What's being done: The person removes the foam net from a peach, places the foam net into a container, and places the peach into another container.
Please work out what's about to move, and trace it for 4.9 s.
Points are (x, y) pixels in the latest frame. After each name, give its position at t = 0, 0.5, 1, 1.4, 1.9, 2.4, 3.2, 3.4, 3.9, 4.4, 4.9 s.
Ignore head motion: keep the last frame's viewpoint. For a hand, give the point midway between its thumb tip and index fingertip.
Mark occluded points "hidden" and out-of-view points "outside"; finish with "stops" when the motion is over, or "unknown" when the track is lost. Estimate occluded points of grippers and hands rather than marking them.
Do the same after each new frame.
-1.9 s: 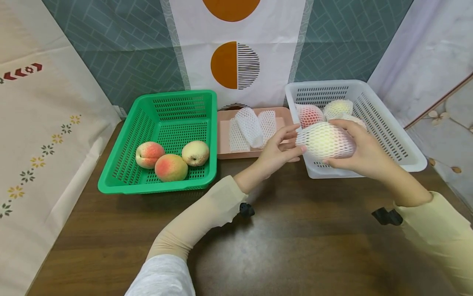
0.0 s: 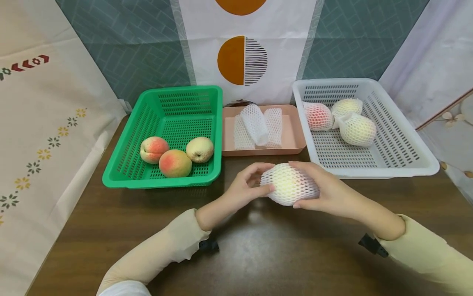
pink and yellow peach: (287, 184) (277, 200) (272, 203) (270, 200) (264, 192) stops
white foam net: (289, 184) (278, 200) (273, 203) (272, 200) (266, 192) stops
left hand: (273, 177) (265, 192) (259, 196) (258, 193) (253, 189) (252, 190) (250, 199) (250, 204) (252, 210) (253, 210) (252, 201)
right hand: (291, 184) (279, 199) (272, 202) (274, 201) (276, 196) (277, 191) (279, 182) stops

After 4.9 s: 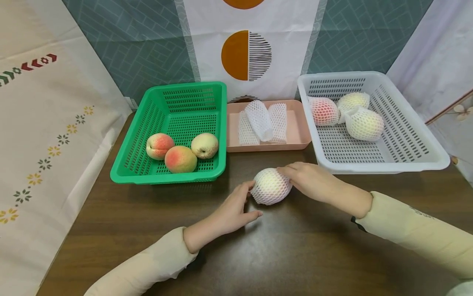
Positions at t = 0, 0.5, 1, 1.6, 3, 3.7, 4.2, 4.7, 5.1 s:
pink and yellow peach: (271, 186) (271, 186) (272, 187) (271, 187) (274, 188) (269, 187) (269, 187) (263, 188) (259, 189)
left hand: (256, 197) (252, 189) (256, 189) (255, 189) (260, 186) (263, 187) (263, 186) (260, 188) (257, 189)
right hand: (283, 176) (286, 178) (291, 184) (287, 188) (286, 188) (285, 188) (283, 190) (284, 191) (287, 192)

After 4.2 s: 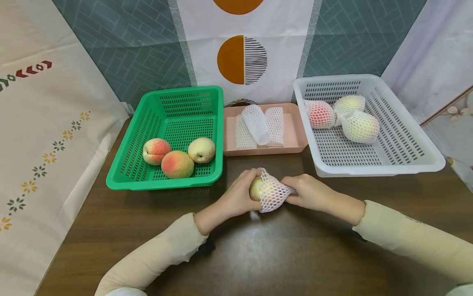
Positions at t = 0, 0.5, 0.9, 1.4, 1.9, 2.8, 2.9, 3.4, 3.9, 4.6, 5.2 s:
pink and yellow peach: (266, 192) (261, 192) (257, 193) (253, 193) (250, 195) (248, 197) (248, 197) (246, 198) (241, 199) (209, 164) (183, 126)
white foam net: (274, 192) (271, 192) (271, 194) (272, 193) (275, 193) (282, 193) (282, 194) (284, 190) (282, 181) (278, 148) (284, 118)
left hand: (260, 190) (257, 192) (254, 193) (253, 193) (249, 195) (247, 197) (247, 197) (244, 198) (239, 199) (206, 162) (180, 123)
right hand: (281, 194) (282, 195) (285, 196) (286, 195) (289, 193) (294, 192) (294, 192) (296, 189) (296, 179) (290, 153) (292, 124)

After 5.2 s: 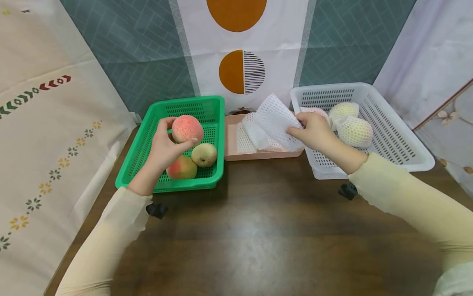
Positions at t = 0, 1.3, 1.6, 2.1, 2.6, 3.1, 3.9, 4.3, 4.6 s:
white foam net: (279, 123) (274, 120) (275, 122) (285, 121) (291, 128) stops
left hand: (184, 129) (180, 133) (182, 135) (182, 139) (187, 133) (204, 128) (257, 128) (285, 138) (296, 143)
right hand: (288, 129) (282, 115) (280, 123) (282, 125) (276, 125) (287, 118) (322, 105) (337, 101) (352, 95)

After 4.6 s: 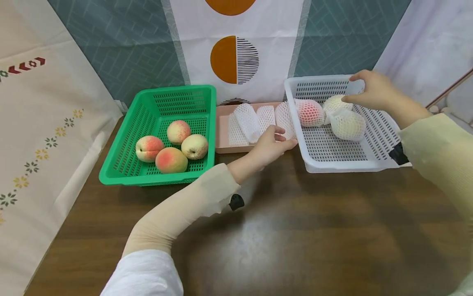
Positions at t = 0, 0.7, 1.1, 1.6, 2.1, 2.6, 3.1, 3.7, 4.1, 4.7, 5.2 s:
yellowish peach wrapped in foam net: (347, 125) (347, 125) (347, 125) (343, 122) (344, 124) (344, 124) (347, 119) (344, 109) (341, 106) (338, 105) (342, 111)
left hand: (289, 136) (305, 151) stops
right hand: (348, 87) (345, 99) (341, 116) (343, 122) (342, 122) (342, 122) (344, 117) (339, 110) (338, 107) (339, 105) (342, 112)

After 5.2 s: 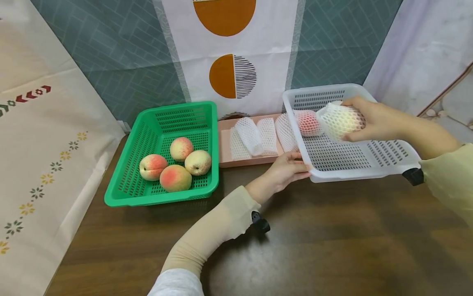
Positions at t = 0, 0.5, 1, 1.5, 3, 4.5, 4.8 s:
yellowish peach wrapped in foam net: (341, 123) (339, 131) (328, 139) (311, 149) (276, 191) (276, 202) (275, 201)
left hand: (308, 162) (305, 162) (292, 154) (292, 146) (263, 182) (249, 196) (252, 194)
right hand: (341, 122) (337, 131) (326, 139) (310, 149) (279, 189) (282, 199) (282, 200)

